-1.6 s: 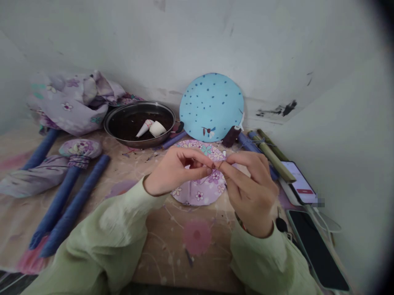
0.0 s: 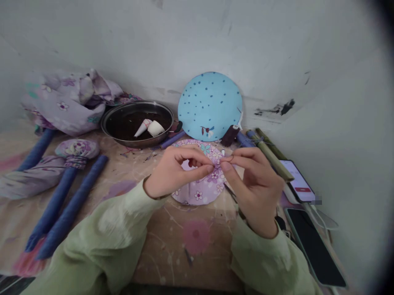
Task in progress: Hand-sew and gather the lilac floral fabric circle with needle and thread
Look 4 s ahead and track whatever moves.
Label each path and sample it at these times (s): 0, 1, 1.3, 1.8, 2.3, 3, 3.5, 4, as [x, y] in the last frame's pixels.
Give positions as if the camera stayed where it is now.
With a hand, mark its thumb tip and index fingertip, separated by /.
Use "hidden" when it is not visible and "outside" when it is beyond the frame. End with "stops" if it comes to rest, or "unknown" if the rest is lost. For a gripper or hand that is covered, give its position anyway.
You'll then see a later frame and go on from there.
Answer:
sewing needle with dark thread: [217, 164] [220, 167] [220, 168] [223, 168] [221, 164] [215, 166] [210, 162] [214, 171]
left hand: [214, 169]/[215, 170] [221, 170]/[216, 174] [223, 173]/[218, 173] [222, 176]/[217, 181] [215, 164]/[212, 170] [215, 163]/[211, 168] [211, 161]/[208, 167] [213, 170]/[210, 175]
right hand: [224, 165]/[222, 165] [224, 168]/[221, 166] [221, 169]/[219, 166] [228, 165]/[225, 165] [228, 164]/[225, 166] [219, 167]/[219, 170] [221, 172]/[218, 154] [213, 177]/[214, 180]

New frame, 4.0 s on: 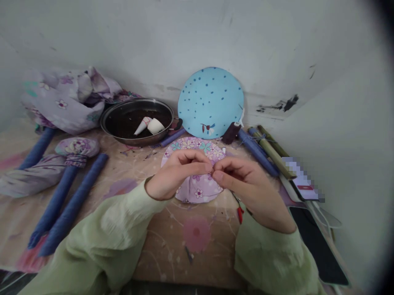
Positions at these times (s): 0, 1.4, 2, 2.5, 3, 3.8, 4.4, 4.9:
sewing needle with dark thread: [213, 169] [221, 168] [222, 168] [222, 167] [220, 161] [219, 160] [219, 165] [213, 165]
left hand: [213, 168]/[209, 172] [215, 172]/[208, 181] [215, 175]/[209, 183] [217, 175]/[210, 183] [211, 159]/[208, 171] [208, 165]/[215, 170] [217, 172]/[222, 158] [208, 159]/[199, 168]
right hand: [212, 174]/[213, 178] [233, 161]/[238, 171] [234, 160]/[241, 171] [237, 155]/[246, 170] [235, 158]/[242, 171] [229, 157]/[222, 151] [227, 161]/[226, 163] [218, 163]/[219, 166]

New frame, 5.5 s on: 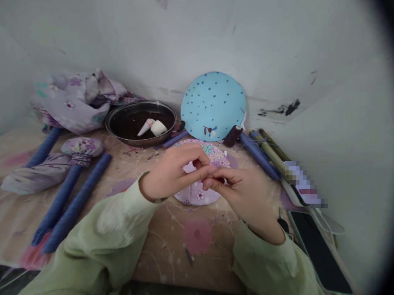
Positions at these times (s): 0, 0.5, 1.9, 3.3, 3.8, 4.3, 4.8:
sewing needle with dark thread: [207, 173] [207, 159] [214, 165] [220, 168] [223, 170] stops
left hand: [215, 169]/[208, 174] [205, 152]/[208, 151] [214, 168]/[211, 171] [213, 175]/[211, 178] [221, 174]/[226, 180] [225, 174]/[217, 182] [225, 172]/[222, 180]
right hand: [203, 181]/[204, 190] [208, 170]/[209, 179] [218, 166]/[217, 166] [229, 166]/[231, 167] [228, 169]/[232, 171] stops

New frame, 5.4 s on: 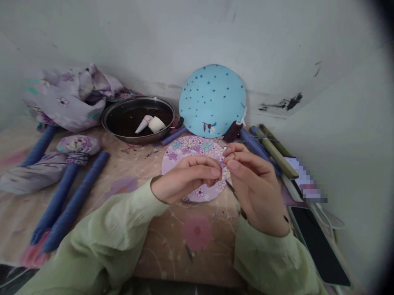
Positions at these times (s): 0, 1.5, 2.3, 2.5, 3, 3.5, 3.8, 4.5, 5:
sewing needle with dark thread: [224, 167] [217, 164] [219, 161] [220, 161] [223, 162] [224, 164] [225, 165] [217, 166] [219, 166]
left hand: [223, 174]/[217, 180] [216, 155]/[215, 163] [216, 162]/[212, 173] [217, 163]/[210, 175] [219, 167]/[214, 178] [222, 170]/[216, 182] [222, 173]/[218, 184] [216, 163]/[219, 166] [218, 166]/[224, 168]
right hand: [227, 165]/[232, 161] [224, 162]/[217, 156] [224, 163]/[221, 162] [226, 161]/[223, 162] [228, 160]/[227, 159] [231, 158]/[229, 161] [233, 159]/[231, 161] [220, 173]/[217, 174] [218, 173]/[219, 176]

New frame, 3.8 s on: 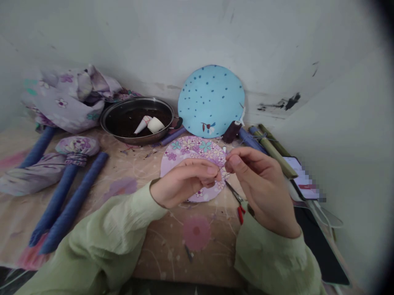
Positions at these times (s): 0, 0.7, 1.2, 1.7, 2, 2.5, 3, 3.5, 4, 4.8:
sewing needle with dark thread: [223, 165] [215, 166] [216, 166] [217, 166] [217, 167] [215, 165] [223, 168] [227, 166] [225, 164] [227, 163]
left hand: [219, 173]/[215, 184] [213, 163]/[217, 166] [216, 166]/[221, 167] [217, 166]/[223, 169] [217, 167]/[223, 171] [217, 163]/[217, 170] [221, 172]/[218, 178] [223, 172]/[220, 181] [216, 163]/[219, 179] [217, 167]/[221, 167]
right hand: [230, 159]/[228, 161] [218, 173]/[214, 174] [216, 173]/[216, 176] [214, 174]/[215, 169] [214, 174]/[217, 174] [215, 174]/[214, 166] [228, 166]/[229, 165] [234, 164]/[234, 167] stops

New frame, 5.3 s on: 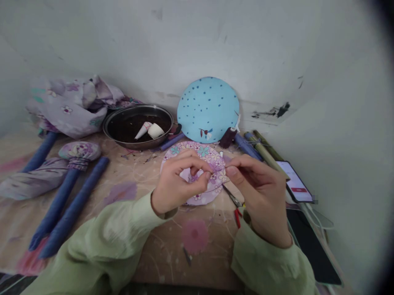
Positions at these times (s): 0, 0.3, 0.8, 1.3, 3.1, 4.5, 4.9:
sewing needle with dark thread: [220, 170] [206, 166] [172, 156] [164, 161] hidden hidden hidden
left hand: [210, 172]/[212, 176] [199, 162]/[200, 167] [103, 135]/[113, 151] unknown
right hand: [228, 169]/[227, 172] [217, 172]/[215, 175] [216, 169]/[212, 171] [231, 161]/[227, 162] [273, 171]/[276, 166] [295, 176]/[300, 174] [232, 185]/[231, 179]

